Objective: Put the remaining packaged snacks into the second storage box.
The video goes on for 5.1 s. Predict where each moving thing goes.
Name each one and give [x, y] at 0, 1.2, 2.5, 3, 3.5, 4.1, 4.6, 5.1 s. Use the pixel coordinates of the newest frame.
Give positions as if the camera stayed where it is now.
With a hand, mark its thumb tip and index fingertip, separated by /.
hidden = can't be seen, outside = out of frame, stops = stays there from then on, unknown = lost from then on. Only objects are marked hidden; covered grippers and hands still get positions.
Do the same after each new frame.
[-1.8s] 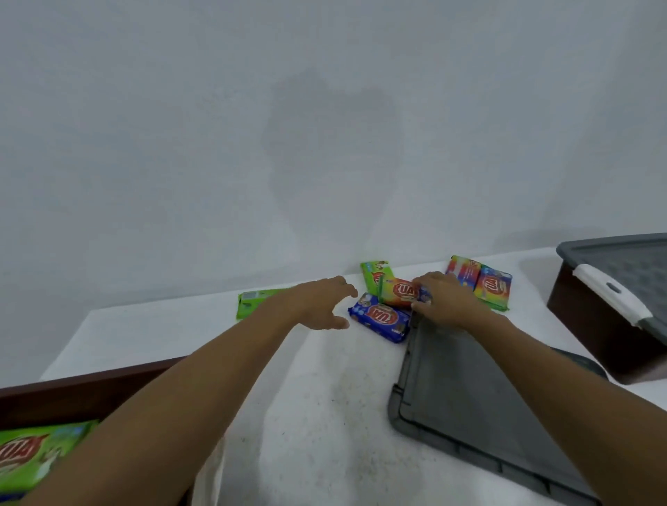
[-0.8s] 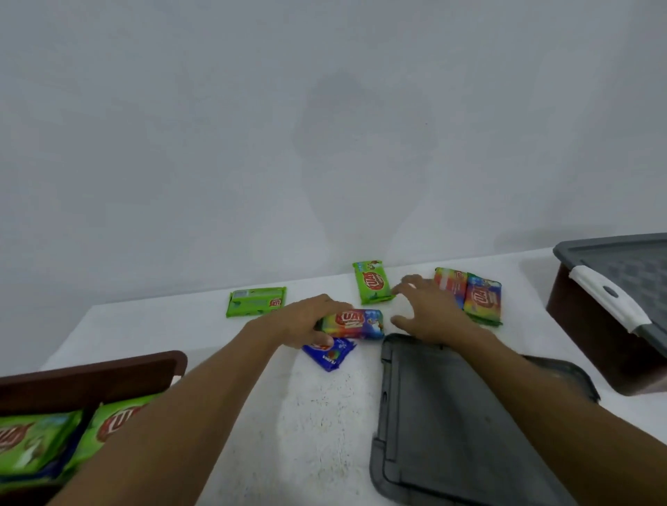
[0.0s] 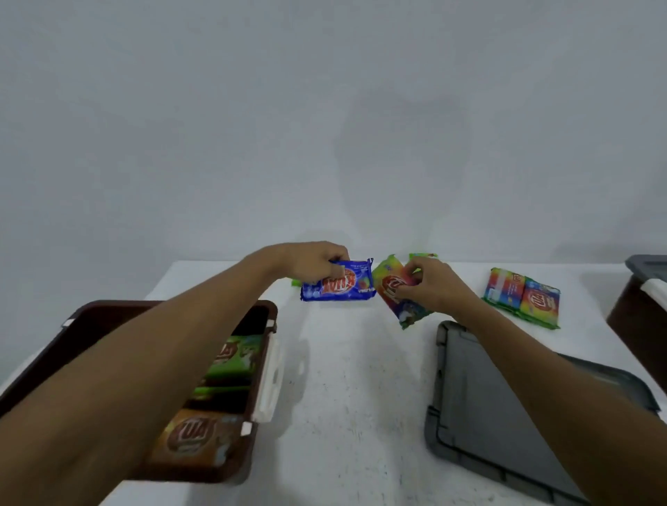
blue snack packet: [338, 282] [92, 426] [89, 427] stops
rainbow snack packet: [399, 290] [191, 416] [190, 428] stops
green snack packet: [296, 283] [296, 283] [296, 283] [296, 283] [296, 283] [296, 283] [296, 283] [334, 280]
green snack packet: [422, 259] [422, 259] [422, 259] [422, 259] [422, 259] [422, 259] [422, 259] [426, 272]
left hand: [346, 272]/[347, 270] [112, 428]/[123, 413] [117, 400]/[135, 409] [121, 387]/[135, 379] [135, 383]/[148, 342] [195, 336]/[183, 323] [339, 304]/[337, 281] [319, 302]/[340, 276]
right hand: [392, 288]/[402, 276] [180, 405]/[186, 383] [182, 415]/[194, 403] [192, 383]/[192, 378] [192, 369]/[185, 354] [254, 337]/[260, 332] [429, 322]/[429, 307] [423, 298]/[428, 266]

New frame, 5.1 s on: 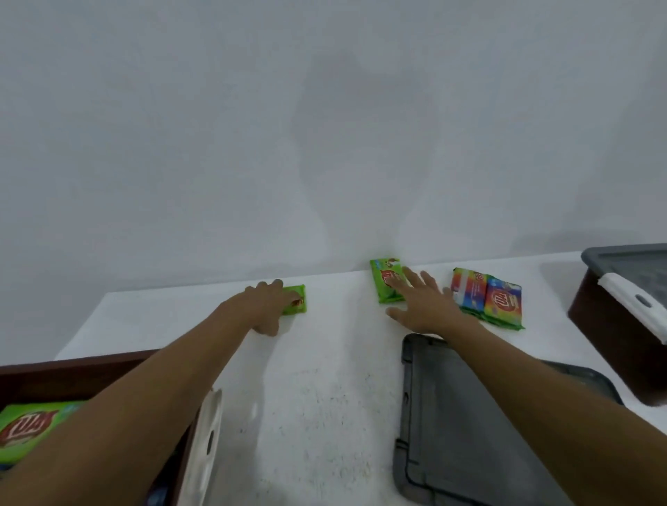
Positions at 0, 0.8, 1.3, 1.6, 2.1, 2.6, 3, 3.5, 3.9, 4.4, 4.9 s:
green snack packet: [291, 299] [275, 283] [157, 293] [109, 358] [108, 384] [107, 400] [123, 389] [122, 389] [101, 405] stops
green snack packet: [389, 280] [356, 294] [233, 307] [162, 367] [138, 399] [126, 422] [132, 415] [127, 419] [137, 414] stops
rainbow snack packet: [468, 290] [468, 290] [468, 290] [468, 290] [468, 290] [468, 290] [468, 290] [468, 290] [468, 290] [468, 290] [447, 288]
rainbow snack packet: [503, 303] [503, 303] [503, 303] [503, 303] [503, 303] [503, 303] [503, 303] [503, 303] [503, 303] [503, 303] [482, 297]
left hand: [274, 327]/[297, 294] [270, 262]/[278, 273] [102, 306]/[93, 276] [14, 383]/[26, 357] [10, 416]/[1, 398] [25, 448]/[44, 409] [31, 466]/[48, 418] [29, 471]/[17, 427] [104, 404]/[90, 389] [380, 345]/[371, 331] [442, 313]/[451, 289]
right hand: [386, 310]/[390, 275] [359, 299]/[355, 281] [211, 309]/[210, 307] [83, 359]/[131, 332] [123, 369]/[144, 360] [100, 437]/[118, 409] [112, 442]/[124, 405] [124, 452]/[127, 419] [174, 422]/[182, 406] [491, 355]/[488, 335] [501, 326]/[482, 298]

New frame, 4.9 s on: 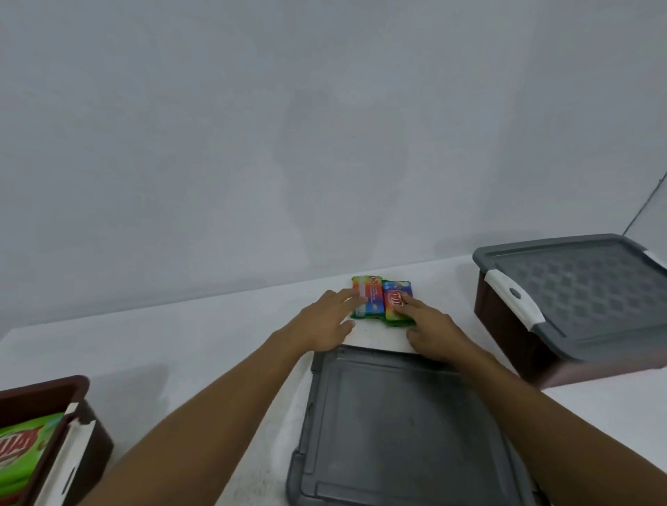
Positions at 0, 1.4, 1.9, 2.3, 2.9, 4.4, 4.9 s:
rainbow snack packet: [367, 295] [308, 306] [304, 322] [277, 315] outside outside outside
rainbow snack packet: [397, 302] [377, 306] [366, 308] [361, 298] [183, 353] outside [117, 489]
brown storage box with white latches: [47, 449] [47, 449] [47, 449] [47, 449] [47, 449] outside [77, 479]
left hand: [353, 320]/[364, 296] [311, 310]/[314, 289] [295, 330]/[307, 296] [276, 334]/[280, 301] [20, 372]/[36, 375] outside outside
right hand: [410, 328]/[396, 302] [375, 298]/[374, 283] [373, 323]/[379, 299] [361, 323]/[361, 286] [162, 335]/[171, 339] outside/[31, 489] [90, 434]/[148, 434]

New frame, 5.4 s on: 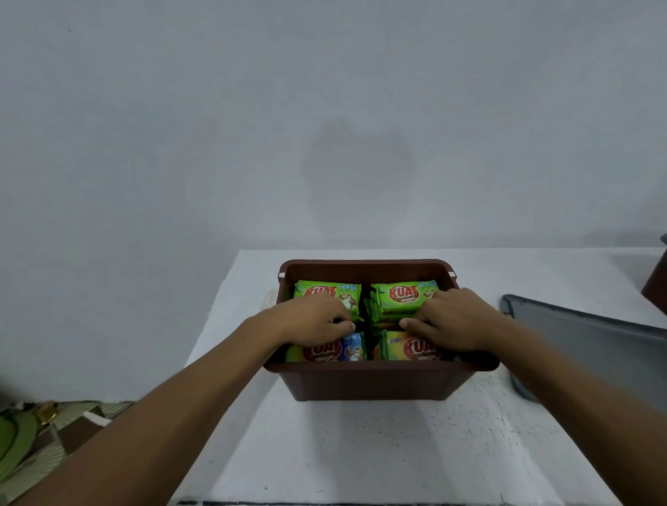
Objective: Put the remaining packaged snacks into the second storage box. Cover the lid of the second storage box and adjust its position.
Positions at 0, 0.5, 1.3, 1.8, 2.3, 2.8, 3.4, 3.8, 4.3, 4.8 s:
gray plastic lid: [594, 349] [594, 349] [594, 349] [594, 349] [594, 349] [603, 366] [554, 244] [398, 246] [371, 300] [369, 306]
brown storage box with white latches: [375, 339] [373, 345] [373, 345] [373, 345] [373, 345] [373, 345] [373, 345] [373, 345] [373, 345] [374, 375]
left hand: [356, 322]/[339, 339] [341, 322]/[337, 296] [342, 325]/[333, 291] [349, 320]/[323, 290] [426, 285]/[407, 291] [567, 375]/[522, 351] [479, 247]/[484, 219] [270, 202]/[309, 235] [304, 297]/[287, 288] [286, 301]/[261, 285]
right hand: [398, 317]/[414, 327] [399, 310]/[402, 302] [395, 315]/[407, 289] [392, 315]/[408, 292] [526, 301]/[515, 306] outside outside/[655, 279] [536, 239]/[512, 249] [456, 299]/[462, 275] [454, 304]/[474, 292]

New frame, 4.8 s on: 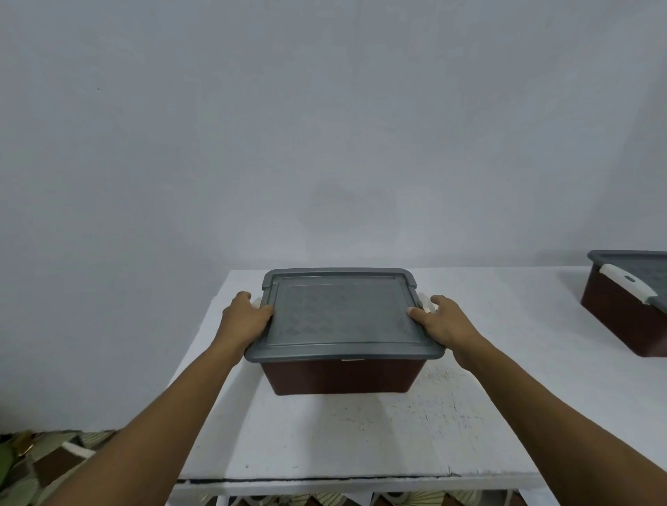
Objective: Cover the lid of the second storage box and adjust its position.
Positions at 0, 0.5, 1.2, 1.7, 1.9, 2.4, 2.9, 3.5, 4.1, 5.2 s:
gray plastic lid: [342, 312] [414, 308] [431, 305] [434, 304] [437, 304] [400, 253] [396, 244] stops
brown storage box with white latches: [343, 367] [420, 363] [440, 360] [441, 360] [443, 359] [402, 296] [402, 282] stops
brown storage box with gray lid: [632, 300] [632, 300] [632, 300] [632, 300] [632, 300] [632, 300] [632, 300] outside [614, 307] [497, 262]
left hand: [269, 305]/[248, 293] [344, 302]/[334, 296] [361, 286]/[359, 283] [383, 295]/[363, 284] [388, 293]/[371, 286] [351, 249]/[351, 252] [396, 246]/[389, 250] outside/[626, 285] [602, 297]/[600, 295] [451, 264]/[436, 247]
right hand: [409, 306]/[429, 298] [482, 307]/[487, 310] [497, 294]/[499, 286] [509, 292]/[501, 286] [511, 294]/[499, 289] [454, 250]/[448, 254] [492, 251]/[488, 240] outside outside [537, 267]/[528, 252]

